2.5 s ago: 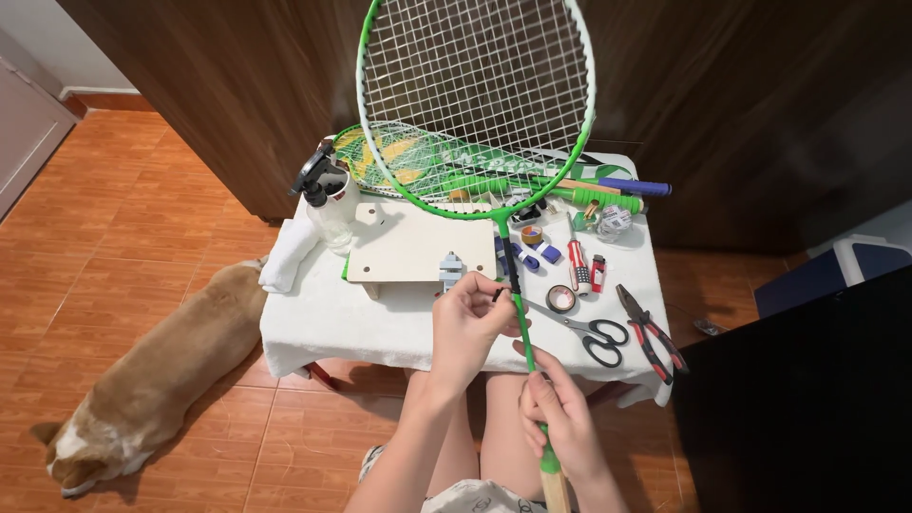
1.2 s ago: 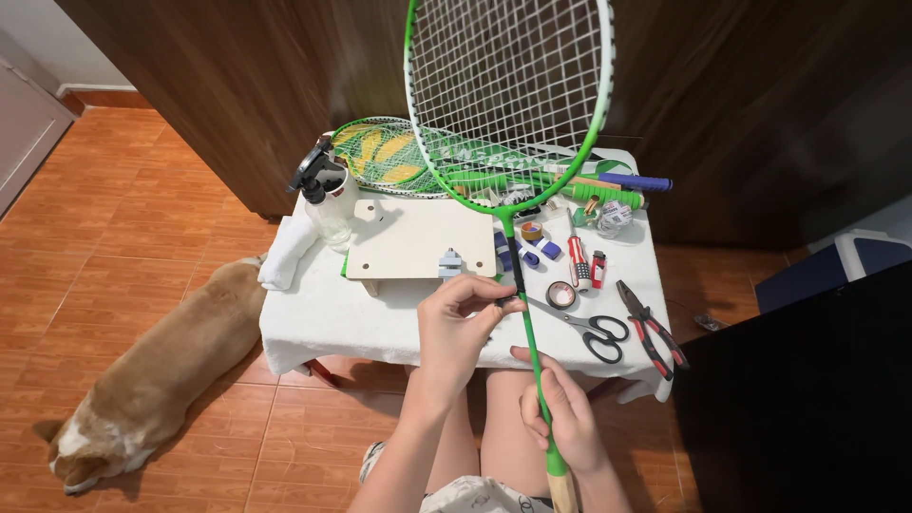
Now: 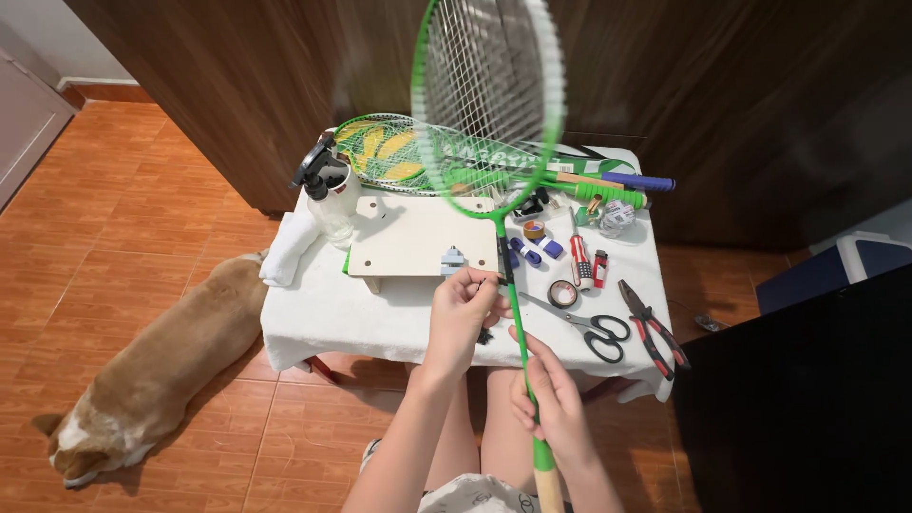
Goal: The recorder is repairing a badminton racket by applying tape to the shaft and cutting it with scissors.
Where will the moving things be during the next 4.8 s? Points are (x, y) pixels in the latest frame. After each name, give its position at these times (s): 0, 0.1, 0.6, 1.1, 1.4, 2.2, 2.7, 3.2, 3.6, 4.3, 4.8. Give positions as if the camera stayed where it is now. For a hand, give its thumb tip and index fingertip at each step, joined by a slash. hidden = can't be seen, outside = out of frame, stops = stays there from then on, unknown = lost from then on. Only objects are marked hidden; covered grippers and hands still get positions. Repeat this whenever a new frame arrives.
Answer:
green and white badminton racket: (499, 217) (505, 215) (518, 212) (508, 215) (512, 211) (504, 211) (493, 216) (512, 217) (506, 223) stops
left hand: (492, 277)/(497, 281) (493, 280)/(499, 283) (512, 301)/(524, 278) (501, 293)/(503, 267) (509, 295)/(514, 261) (513, 283)/(517, 276) (497, 272)/(505, 273) (503, 281)/(506, 280) (517, 296)/(502, 284) (506, 289)/(503, 288) (498, 279)/(503, 283)
right hand: (532, 361)/(509, 332) (539, 356)/(514, 330) (553, 354)/(523, 328) (548, 363)/(519, 335) (550, 361)/(522, 334) (535, 345)/(517, 330) (539, 352)/(500, 355) (538, 351)/(518, 350) (536, 352)/(506, 343) (532, 349)/(507, 338) (545, 353)/(510, 352)

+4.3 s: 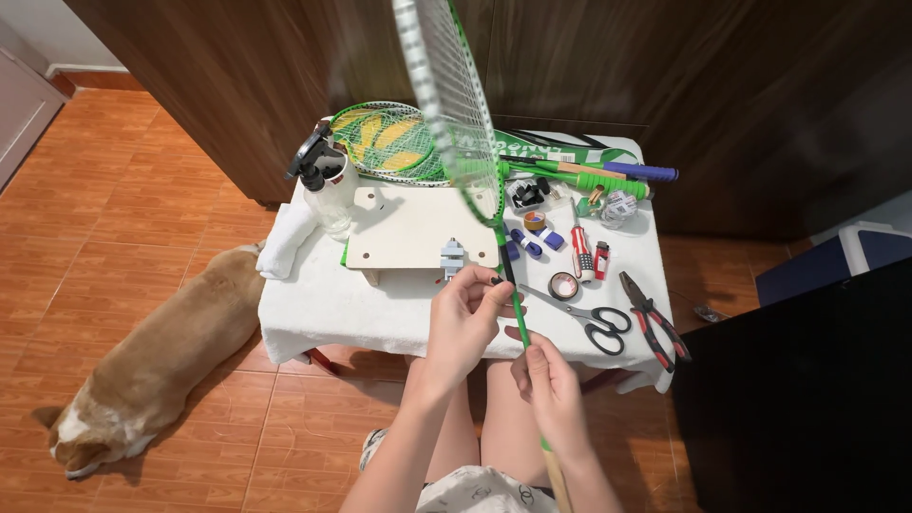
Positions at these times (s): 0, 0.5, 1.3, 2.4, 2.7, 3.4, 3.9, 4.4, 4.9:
green and white badminton racket: (497, 224) (502, 222) (519, 233) (507, 229) (521, 221) (517, 226) (517, 230) (538, 217) (532, 225)
strip of black tape: (497, 281) (492, 273) (525, 293) (506, 298) (514, 291) (517, 301) (503, 296) (522, 293) (533, 298)
left hand: (507, 285)/(504, 285) (498, 275)/(504, 279) (522, 295)/(523, 278) (517, 295)/(511, 296) (518, 298)/(525, 284) (529, 308)/(513, 302) (520, 292)/(509, 294) (508, 281)/(530, 275) (530, 302)/(538, 288)
right hand: (533, 346)/(507, 334) (546, 351)/(510, 349) (535, 358)/(539, 336) (547, 363)/(525, 349) (546, 355)/(529, 337) (536, 360)/(535, 347) (532, 364)/(523, 354) (565, 350)/(535, 341) (558, 359)/(532, 350)

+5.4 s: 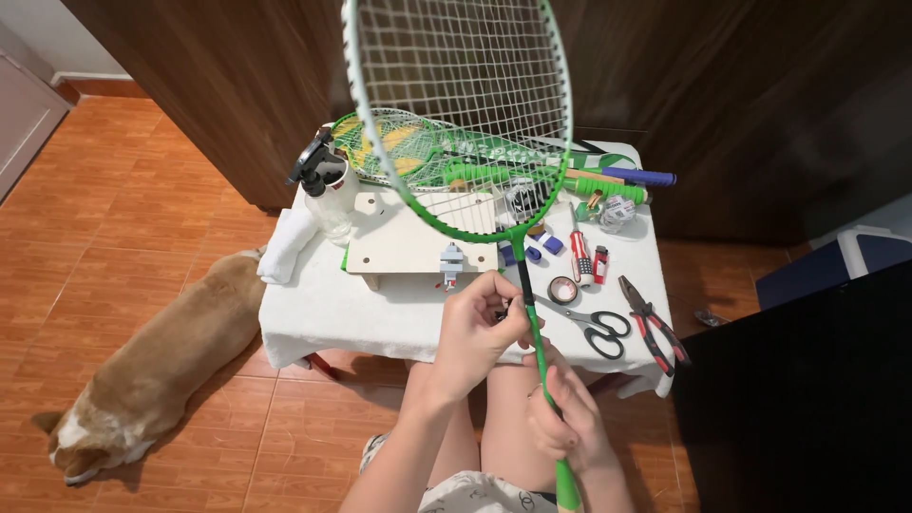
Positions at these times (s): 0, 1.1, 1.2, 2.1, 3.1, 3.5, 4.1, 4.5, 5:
green and white badminton racket: (516, 235) (526, 221) (515, 213) (513, 217) (531, 232) (519, 226) (445, 214) (458, 211) (483, 199)
strip of black tape: (507, 309) (514, 292) (505, 288) (491, 299) (497, 309) (483, 274) (477, 324) hidden hidden
left hand: (526, 304)/(521, 306) (529, 321)/(551, 326) (519, 314)/(528, 328) (488, 307)/(500, 335) (506, 325)/(529, 328) (502, 321)/(515, 309) (444, 310)/(466, 297) (449, 307)/(488, 304) (474, 295)/(501, 301)
right hand: (561, 370)/(527, 358) (543, 347)/(521, 349) (535, 344)/(531, 320) (518, 279)/(511, 281) (521, 290)/(514, 288) (494, 278)/(512, 270) (483, 320)/(478, 312) (486, 343)/(479, 328) (478, 333)/(483, 310)

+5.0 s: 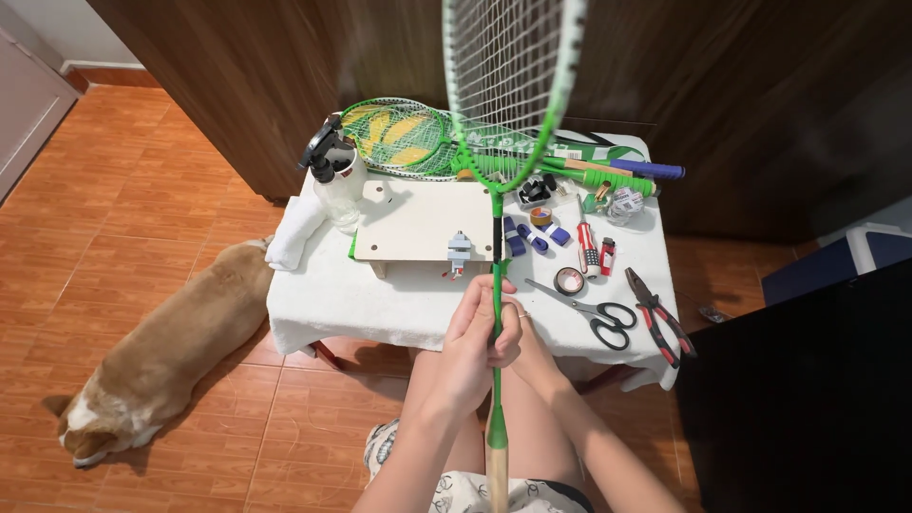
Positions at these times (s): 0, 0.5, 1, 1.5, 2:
green and white badminton racket: (496, 191) (483, 195) (480, 200) (480, 205) (486, 204)
left hand: (485, 288)/(512, 294) (488, 279)/(511, 280) (494, 277)/(493, 257) (488, 274)/(489, 272) (498, 277)/(497, 269)
right hand: (485, 327)/(491, 304) (506, 401)/(480, 392) (511, 396)/(511, 368) (509, 400)/(511, 375) (511, 402)/(514, 376)

